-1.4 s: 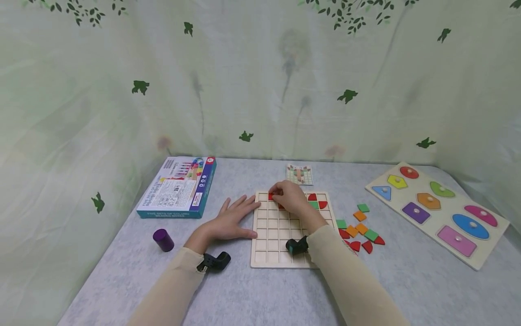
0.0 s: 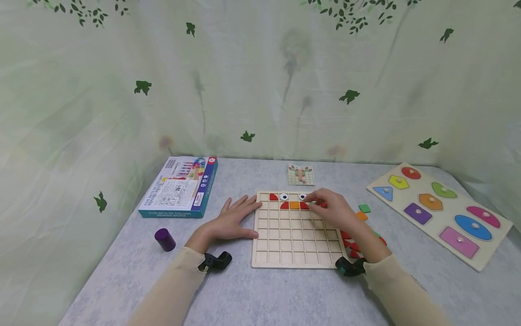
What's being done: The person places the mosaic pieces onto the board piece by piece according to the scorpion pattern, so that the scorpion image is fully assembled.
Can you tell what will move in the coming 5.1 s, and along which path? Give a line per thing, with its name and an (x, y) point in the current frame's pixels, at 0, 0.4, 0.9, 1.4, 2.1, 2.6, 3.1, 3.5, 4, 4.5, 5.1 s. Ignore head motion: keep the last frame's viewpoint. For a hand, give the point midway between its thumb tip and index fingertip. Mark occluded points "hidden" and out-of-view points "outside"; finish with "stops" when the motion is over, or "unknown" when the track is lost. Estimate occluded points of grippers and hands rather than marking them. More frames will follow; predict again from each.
red quarter-circle mosaic piece: (345, 235) (345, 235) (345, 235) (345, 235) (345, 235) (345, 232) (345, 232) (343, 224) (336, 217) (318, 208) (296, 206)
right hand: (299, 204) (316, 211) (327, 223) (332, 231) (336, 233) (336, 233) (336, 232) (334, 225) (324, 218) (308, 208) (286, 203)

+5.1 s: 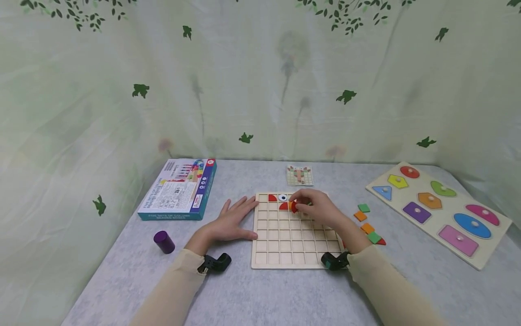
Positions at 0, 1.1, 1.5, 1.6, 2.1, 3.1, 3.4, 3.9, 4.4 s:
red quarter-circle mosaic piece: (295, 206) (266, 203) stops
right hand: (285, 204) (258, 199) (255, 199) (254, 200) (254, 204) (256, 205) (256, 205) (267, 202) (295, 202)

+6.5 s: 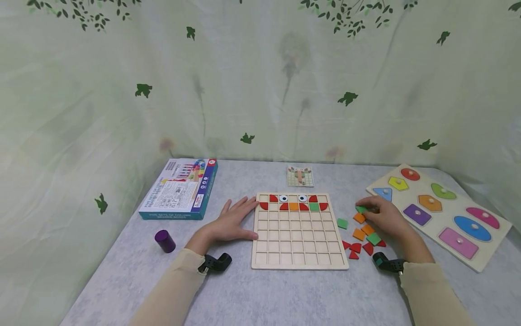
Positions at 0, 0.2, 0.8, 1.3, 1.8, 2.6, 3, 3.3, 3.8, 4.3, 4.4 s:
green square mosaic piece: (361, 209) (361, 208) (359, 206) (357, 203) (346, 197) (315, 202) (299, 203) (290, 205) (280, 205) (276, 205) (276, 206)
right hand: (350, 208) (350, 208) (347, 207) (347, 202) (336, 197) (308, 200) (292, 202) (283, 204) (272, 205) (268, 205) (268, 205)

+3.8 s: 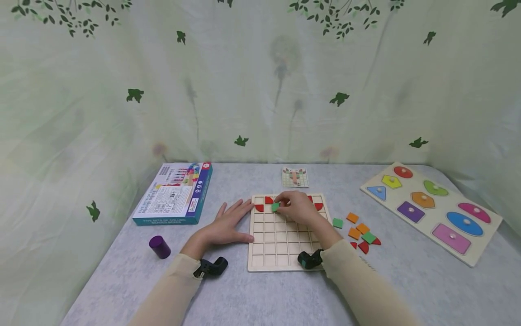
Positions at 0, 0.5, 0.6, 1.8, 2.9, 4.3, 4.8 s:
green square mosaic piece: (338, 223) (338, 223) (338, 223) (338, 223) hidden (337, 220) (329, 215)
right hand: (267, 206) (264, 206) (263, 207) (267, 209) (308, 210) (325, 221) (319, 216)

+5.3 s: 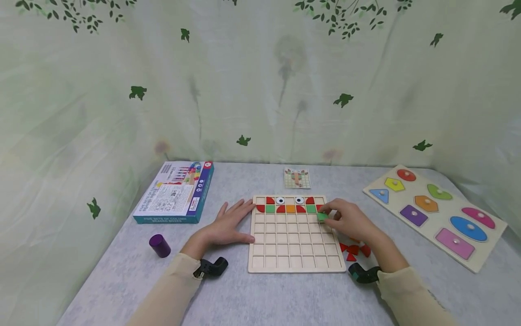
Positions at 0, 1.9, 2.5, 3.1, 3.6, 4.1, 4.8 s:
green square mosaic piece: (322, 216) (288, 215) (283, 217) stops
right hand: (314, 217) (279, 216) (274, 218) (274, 219) (275, 217) (280, 222) (306, 213)

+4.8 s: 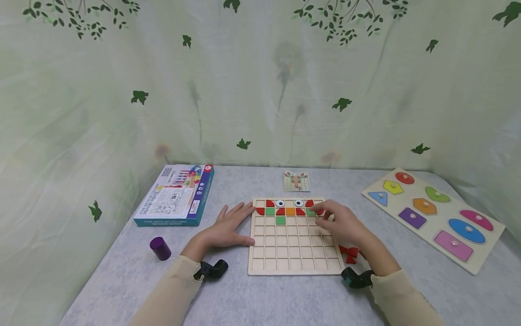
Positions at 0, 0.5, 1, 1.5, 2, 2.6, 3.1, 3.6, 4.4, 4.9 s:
orange square mosaic piece: (354, 222) (354, 222) (354, 222) (354, 222) (350, 220) (350, 214) (346, 212) (340, 207) (317, 210) (304, 216)
right hand: (305, 216) (322, 211) (333, 215) (343, 220) (340, 221) (340, 215) (337, 212) (332, 205) (310, 208) (297, 214)

